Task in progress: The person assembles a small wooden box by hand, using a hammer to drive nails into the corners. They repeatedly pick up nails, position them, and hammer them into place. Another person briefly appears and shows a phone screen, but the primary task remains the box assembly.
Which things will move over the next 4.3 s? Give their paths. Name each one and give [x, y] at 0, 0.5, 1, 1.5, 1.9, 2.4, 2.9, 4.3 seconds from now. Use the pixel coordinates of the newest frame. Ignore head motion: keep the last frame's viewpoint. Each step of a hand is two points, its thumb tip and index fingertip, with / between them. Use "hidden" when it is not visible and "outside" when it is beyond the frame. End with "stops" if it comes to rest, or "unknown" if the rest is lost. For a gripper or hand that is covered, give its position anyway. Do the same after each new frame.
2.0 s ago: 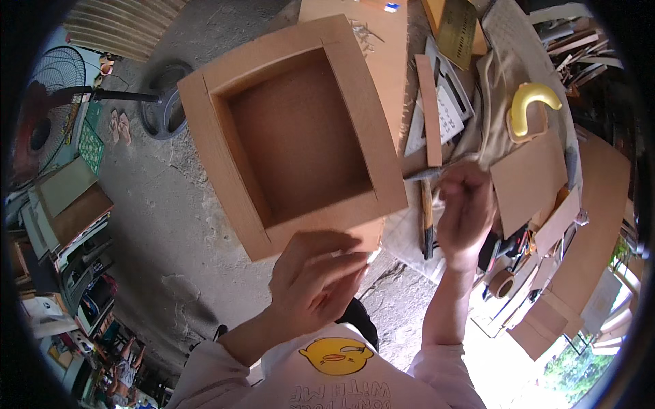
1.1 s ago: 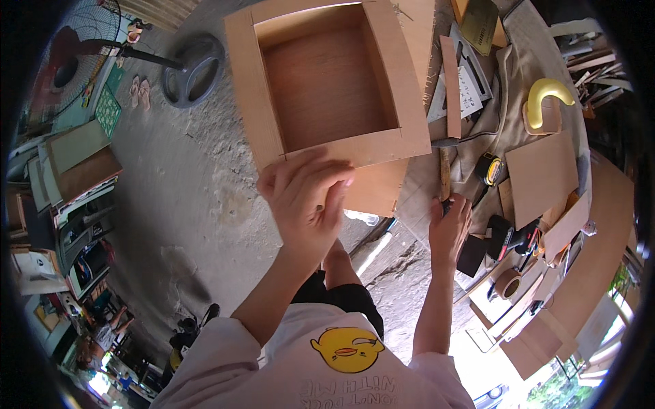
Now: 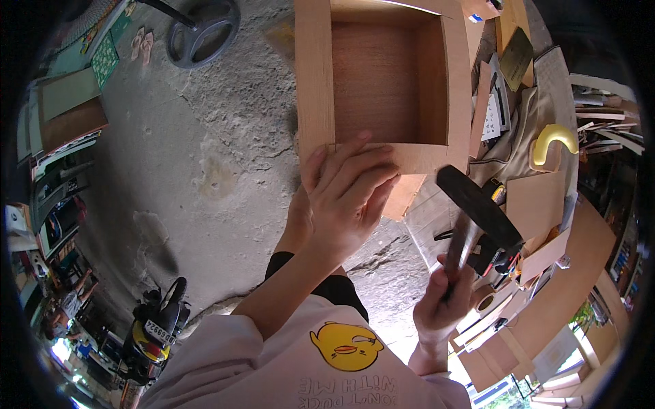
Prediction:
wooden box: [385, 77] [388, 80] [389, 75] [390, 77] [388, 76] [366, 76] [367, 67] [390, 70]
hammer with wooden handle: [467, 227] [488, 253] [424, 216] [421, 213] [461, 227] [464, 176] stops
small metal nail: hidden hidden hidden hidden hidden hidden [447, 24] [394, 198]
left hand: [397, 180]/[391, 174] [371, 179]/[369, 183] [373, 177]/[369, 185] [370, 178]/[370, 184] [361, 187]/[371, 181] [379, 202]/[400, 183] [393, 198]/[411, 170] [377, 208]/[390, 197]
right hand: [441, 269]/[443, 262] [447, 283]/[456, 265] [425, 263]/[428, 252] [417, 255]/[421, 266] [443, 261]/[438, 264] [475, 172]/[480, 166] [451, 28]/[453, 22] [444, 212]/[460, 203]

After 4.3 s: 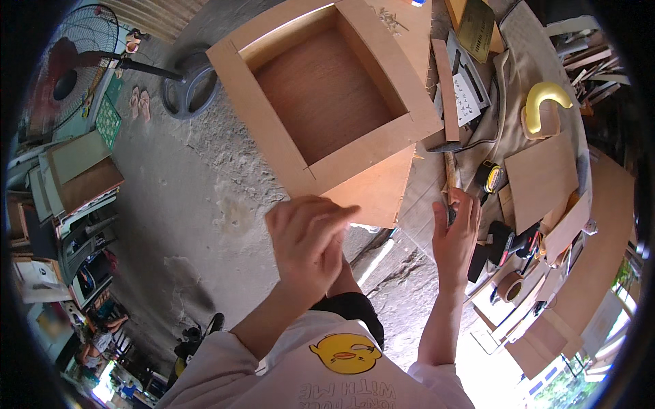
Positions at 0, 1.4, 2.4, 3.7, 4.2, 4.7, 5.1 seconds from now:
hammer with wooden handle: [451, 176] [436, 218] [409, 204] [442, 189] stops
small metal nail: [359, 209] [364, 173] hidden hidden hidden hidden hidden
left hand: [346, 221]/[352, 209] [360, 178]/[351, 175] [347, 190]/[345, 191] [319, 224]/[314, 201] [314, 237]/[308, 212] [312, 232]/[308, 210] [318, 231]/[310, 202]
right hand: [435, 210]/[450, 196] [418, 260]/[427, 244] [409, 250]/[420, 251] [439, 86]/[438, 80] [393, 29]/[392, 27] [392, 28]/[388, 23] [420, 19]/[418, 4]

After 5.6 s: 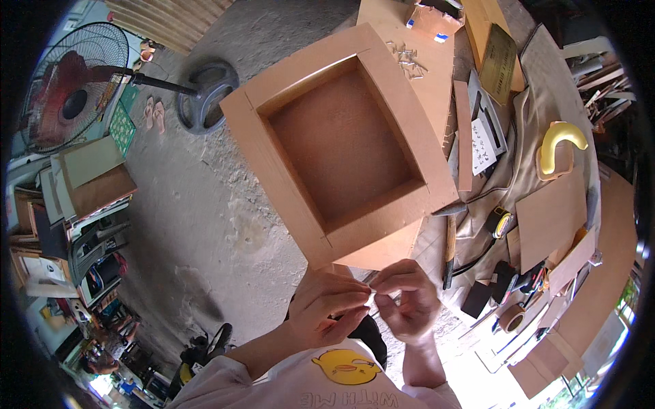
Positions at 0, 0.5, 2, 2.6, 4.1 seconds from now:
hammer with wooden handle: [450, 237] [450, 237] [416, 287] [401, 272] [463, 380]
small metal nail: [372, 292] [356, 321] [363, 242] hidden hidden
left hand: [366, 307]/[361, 297] [351, 325]/[350, 319] [359, 247]/[352, 246] [362, 249]/[354, 250] [353, 248]/[350, 247]
right hand: [369, 295]/[381, 286] [355, 318]/[356, 319] [412, 315]/[417, 304] [409, 315]/[420, 302] [408, 340]/[411, 335]

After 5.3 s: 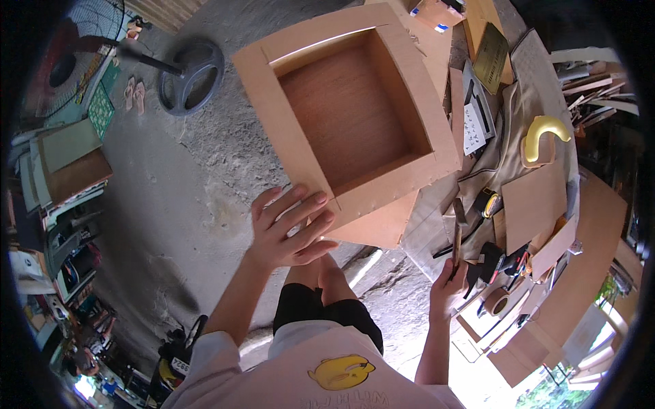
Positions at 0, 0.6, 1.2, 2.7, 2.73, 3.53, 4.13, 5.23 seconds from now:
wooden box: [350, 115] [330, 132] [329, 137] [351, 139] [351, 139] [353, 132] [346, 134] [339, 132]
hammer with wooden handle: [457, 233] hidden hidden [445, 225] [445, 225] [474, 238] [470, 230] [516, 282]
small metal nail: hidden hidden [412, 57] hidden hidden [419, 191] [432, 189] [428, 189]
left hand: [337, 245]/[333, 219] [304, 236]/[317, 205] [365, 248]/[360, 216] [402, 256]/[406, 255] [405, 246]/[409, 245] [414, 188]/[416, 186] [417, 193]/[421, 190] [414, 215]/[398, 210]
right hand: [449, 260]/[451, 261] [452, 125]/[453, 120] [416, 59]/[417, 52] [429, 258]/[443, 244] [432, 253]/[447, 242] [451, 265]/[453, 255] [455, 271]/[467, 254] [472, 290]/[492, 266]

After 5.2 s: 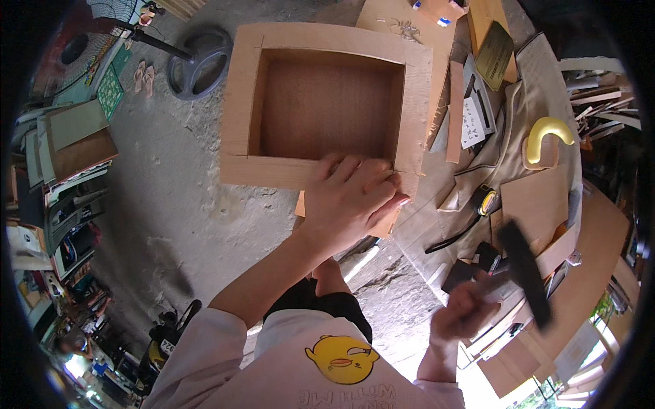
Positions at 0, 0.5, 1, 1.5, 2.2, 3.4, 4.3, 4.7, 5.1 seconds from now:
wooden box: [327, 108] [328, 106] [328, 107] [327, 108] [319, 112] [324, 106] [361, 120] [361, 120] [346, 110]
hammer with wooden handle: [508, 278] [525, 266] [484, 235] [447, 203] hidden hidden [451, 201] [451, 201] [455, 209]
small metal nail: hidden hidden hidden hidden hidden hidden [386, 284] [389, 196] [400, 192]
left hand: [403, 200]/[387, 194] [403, 203]/[383, 197] [401, 203]/[383, 196] [388, 211]/[391, 186] [365, 221]/[384, 201] [360, 230]/[389, 193] [380, 285]/[387, 277] [378, 202]/[388, 199] [392, 192]/[396, 192]
right hand: [461, 284]/[484, 260] [461, 277]/[459, 267] [454, 270]/[463, 254] [446, 230]/[455, 224] [425, 62]/[426, 54] [426, 54]/[423, 37] [384, 292]/[392, 286] [429, 225]/[448, 217] [439, 236]/[440, 234]

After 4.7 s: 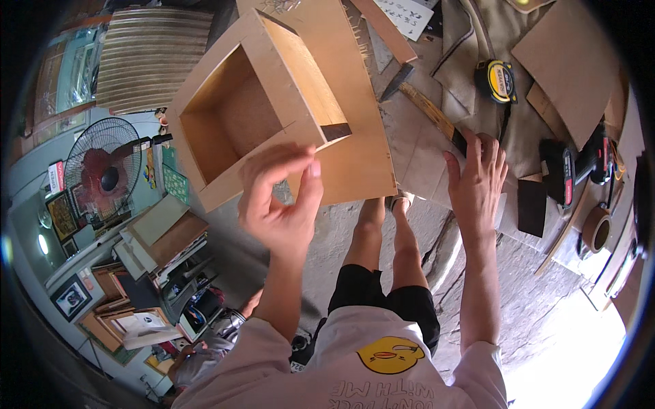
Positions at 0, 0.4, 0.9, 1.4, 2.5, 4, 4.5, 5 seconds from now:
wooden box: [251, 110] [234, 114] [227, 124] [226, 127] [233, 119] [154, 181] stops
hammer with wooden handle: [427, 106] [435, 117] [399, 157] [433, 157] [362, 168] [436, 153] stops
black smartphone: hidden [158, 327] [158, 327] [158, 327] [158, 327] [154, 283] [99, 396] [221, 396]
small metal nail: [316, 153] [333, 141] [342, 128] [339, 122] hidden hidden hidden hidden
left hand: [314, 166]/[306, 159] [329, 146]/[323, 144] [340, 141]/[332, 141] [342, 139]/[333, 140] [340, 149]/[336, 145] [233, 250]/[211, 191] [182, 275]/[110, 202] [274, 301]/[260, 233]
right hand: [455, 155]/[470, 133] [458, 162]/[462, 159] [445, 237]/[454, 226] [447, 228]/[457, 226] [435, 234]/[451, 243] [393, 201]/[392, 184] [222, 329]/[209, 247] [336, 322]/[339, 260]

